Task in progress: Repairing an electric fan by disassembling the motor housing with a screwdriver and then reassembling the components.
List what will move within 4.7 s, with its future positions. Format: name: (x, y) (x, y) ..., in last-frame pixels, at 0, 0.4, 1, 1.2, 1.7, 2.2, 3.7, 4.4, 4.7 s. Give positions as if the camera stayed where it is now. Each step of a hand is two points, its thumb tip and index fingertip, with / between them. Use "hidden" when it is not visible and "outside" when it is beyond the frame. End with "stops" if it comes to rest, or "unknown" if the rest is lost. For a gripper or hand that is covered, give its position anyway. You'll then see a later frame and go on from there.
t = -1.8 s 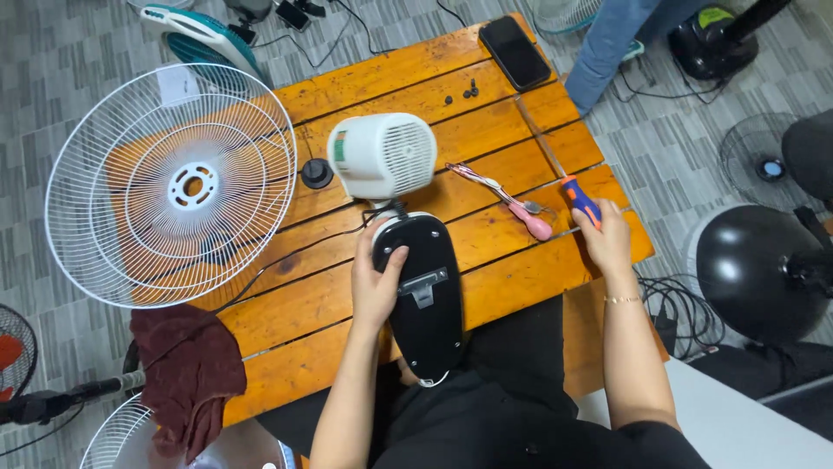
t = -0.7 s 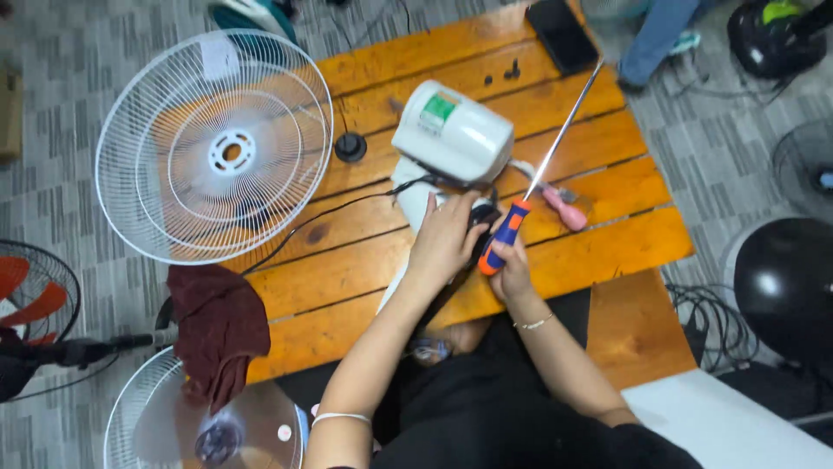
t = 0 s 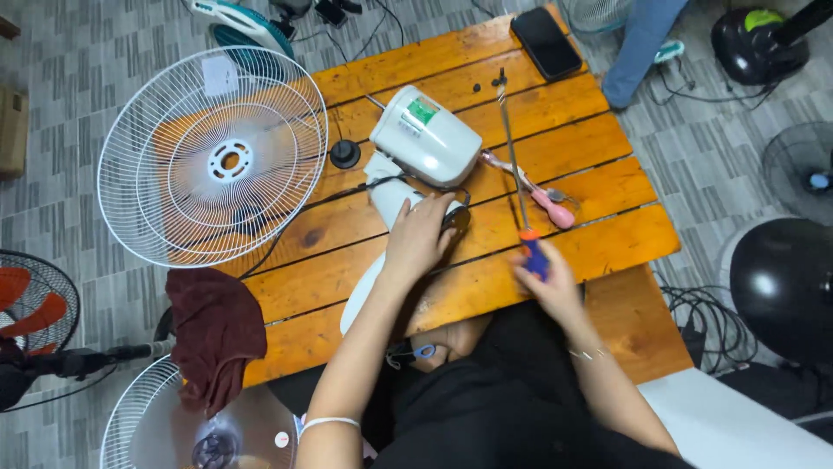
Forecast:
long screwdriver with blue and orange handle: (519, 195) (519, 265) (518, 274) (554, 287) (560, 290) (551, 297) (525, 293) (519, 311) (522, 290)
left hand: (452, 234)/(453, 194) (455, 232)/(452, 195) (446, 221)/(439, 193) (448, 223)/(439, 197) (453, 224)/(460, 222) (448, 226)/(455, 193) (445, 217)/(451, 190) (448, 220)/(462, 192) (449, 221)/(467, 197)
right hand: (516, 272)/(530, 245) (535, 302)/(538, 271) (574, 345)/(567, 316) (611, 332)/(581, 321) (608, 349)/(582, 326) (599, 355)/(574, 323) (567, 345)/(574, 320) (561, 352)/(534, 348) (561, 350)/(566, 324)

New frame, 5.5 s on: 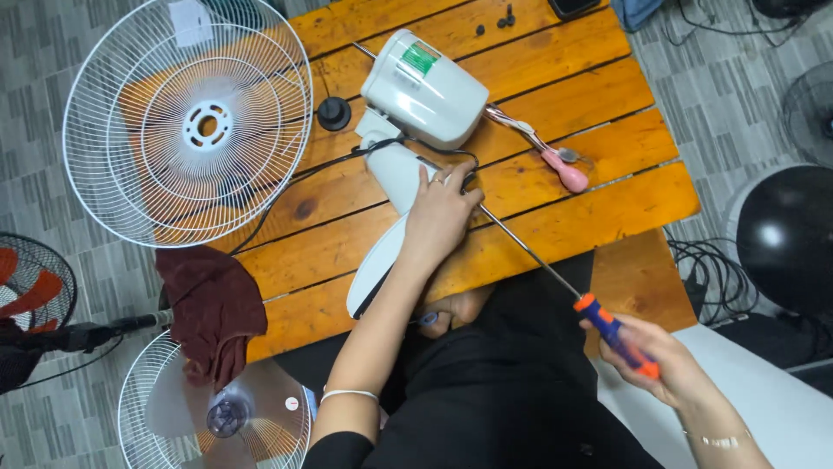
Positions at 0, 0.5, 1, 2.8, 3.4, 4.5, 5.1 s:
left hand: (476, 210)/(474, 199) (469, 207)/(470, 201) (469, 206)/(465, 200) (479, 222)/(475, 211) (476, 215)/(475, 206) (462, 204)/(464, 190) (459, 196)/(455, 187)
right hand: (624, 329)/(589, 321) (627, 323)/(590, 320) (610, 325)/(622, 289) (601, 350)/(610, 321) (598, 348)/(617, 327) (608, 328)/(625, 308) (606, 327)/(613, 301)

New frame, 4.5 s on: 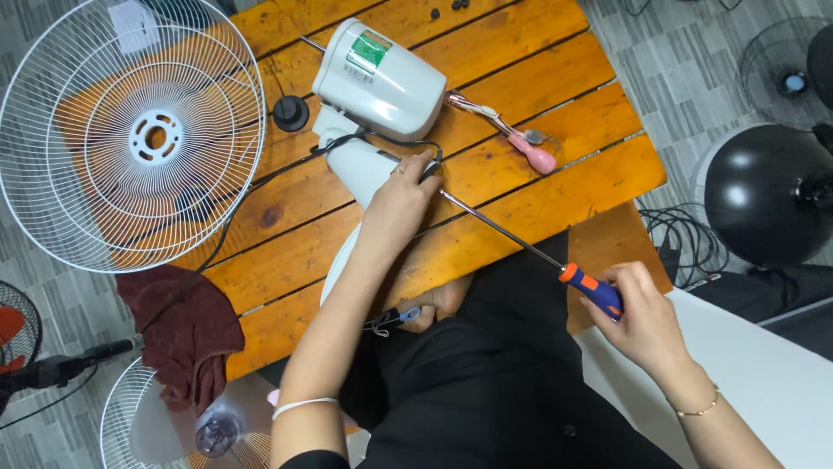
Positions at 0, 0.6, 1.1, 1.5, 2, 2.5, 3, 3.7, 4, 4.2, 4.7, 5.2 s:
long screwdriver with blue and orange handle: (535, 250) (537, 253) (499, 313) (485, 320) (482, 309) (491, 311) stops
left hand: (434, 192)/(435, 177) (430, 184)/(425, 175) (438, 178)/(441, 176) (438, 183)/(438, 182) (442, 192)/(433, 164) (439, 180)/(431, 173) (426, 192)/(446, 154) (417, 205)/(422, 141) (426, 206)/(408, 148) (432, 207)/(411, 150) stops
right hand: (588, 303)/(602, 282) (585, 303)/(591, 276) (513, 322)/(514, 282) (513, 338)/(517, 324) (514, 326)/(519, 310) (466, 256)/(463, 243) (439, 191)/(440, 172) (425, 208)/(425, 190) (424, 206)/(423, 191) (416, 209)/(421, 193) (411, 206)/(420, 200) (423, 198)/(425, 188)

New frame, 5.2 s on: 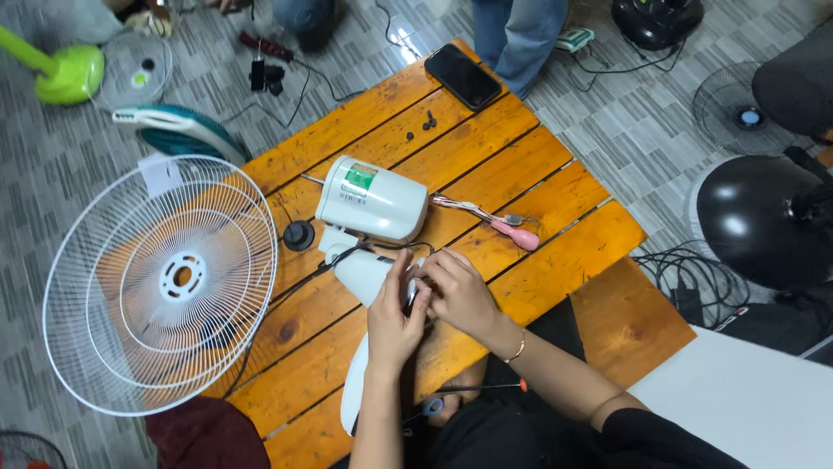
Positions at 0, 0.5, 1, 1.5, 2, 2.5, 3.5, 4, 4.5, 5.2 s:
white fan body with motor housing and base: (364, 276) (362, 270) (347, 265) (348, 268) (348, 271) (352, 272) (338, 306) (342, 305) (338, 281) (327, 281)
small silver screw: hidden (462, 168) hidden hidden hidden hidden hidden hidden hidden (456, 117)
left hand: (427, 290)/(404, 250) (432, 288)/(425, 263) (422, 286)/(420, 265) (421, 287)/(422, 268) (421, 286)/(420, 267) (413, 288)/(421, 262) (369, 381)/(333, 354) (369, 381)/(332, 358) (364, 384)/(328, 363) (361, 387)/(325, 369)
right hand: (418, 285)/(418, 277) (470, 171)/(471, 169) (472, 160)/(471, 158) (440, 139)/(441, 138) (435, 139)/(444, 132) (462, 233)/(463, 214) (524, 398)/(519, 372) (497, 300)/(498, 291) (454, 126)/(462, 124) (463, 116)/(457, 114)

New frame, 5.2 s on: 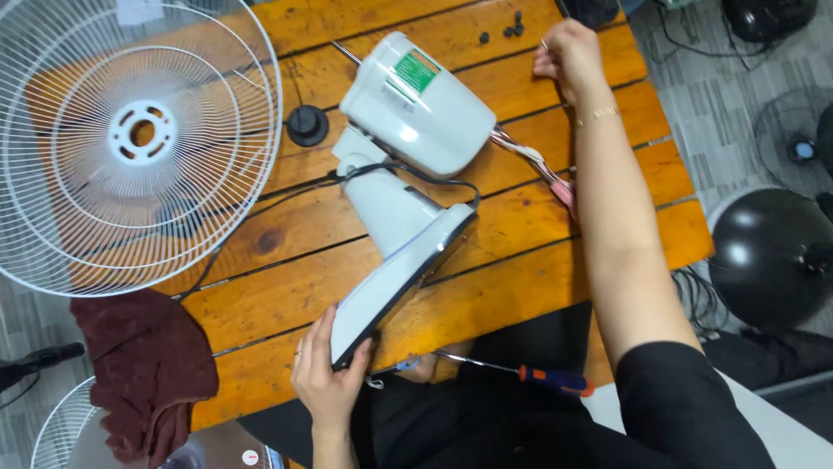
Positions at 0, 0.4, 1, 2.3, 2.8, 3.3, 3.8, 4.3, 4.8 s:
white fan body with motor housing and base: (393, 215) (398, 214) (397, 214) (395, 237) stops
small silver screw: (544, 44) hidden hidden hidden hidden (468, 354) (462, 335) stops
small black rubber foot: (518, 30) (522, 31) (525, 74) (406, 354) (445, 341) (457, 353) (453, 333) (451, 330) (464, 340)
left hand: (369, 342)/(331, 313) (363, 342)/(329, 313) (364, 335)/(331, 306) (406, 351)/(407, 339) (444, 336)/(443, 323) (450, 347)/(458, 331) (449, 327)/(451, 315) (437, 321)/(449, 314) (453, 327)/(460, 317)
right hand: (554, 45)/(547, 40) (523, 27)/(529, 39) (531, 67)/(529, 71) (475, 393)/(441, 378) (482, 356)/(469, 344) (474, 358)/(485, 345) (469, 338)/(482, 328) (473, 339)/(481, 337) (470, 340)/(474, 325)

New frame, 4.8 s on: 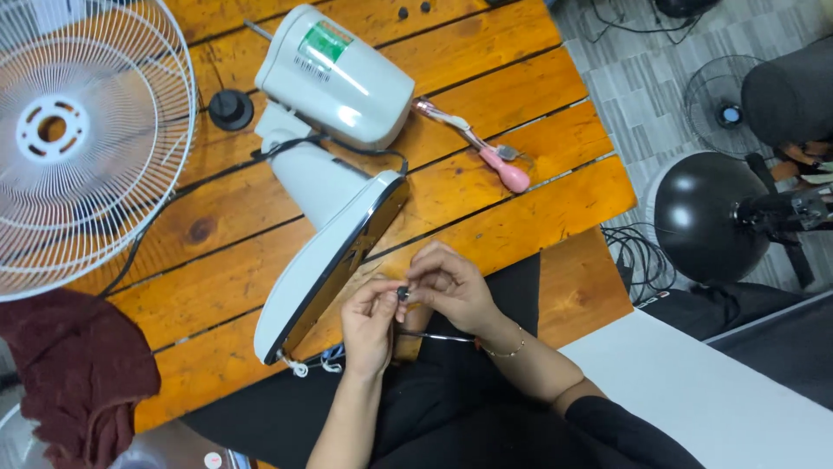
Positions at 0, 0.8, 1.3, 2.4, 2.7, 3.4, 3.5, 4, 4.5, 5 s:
long screwdriver with blue and orange handle: (466, 340) (466, 340) (466, 340) (466, 340) (466, 340) (466, 340) (466, 340) (465, 342) (526, 273) (515, 278)
small silver screw: (405, 293) (413, 291) (413, 278) hidden hidden hidden hidden hidden hidden hidden
small black rubber foot: (401, 294) hidden hidden (396, 205) hidden hidden hidden hidden hidden hidden
left hand: (396, 291)/(403, 282) (407, 294)/(414, 293) (414, 285)/(417, 285) (395, 219)/(363, 178) (405, 217)/(371, 190) (406, 200)/(403, 192) (407, 196)/(402, 192) (400, 194)/(399, 190) stops
right hand: (408, 296)/(412, 282) (416, 300)/(414, 290) (422, 285)/(422, 280) (397, 207)/(397, 201) (395, 208)/(411, 189) (417, 201)/(414, 192) (427, 223)/(421, 212) (509, 357)/(505, 338) (573, 332)/(571, 296) (564, 329)/(559, 291)

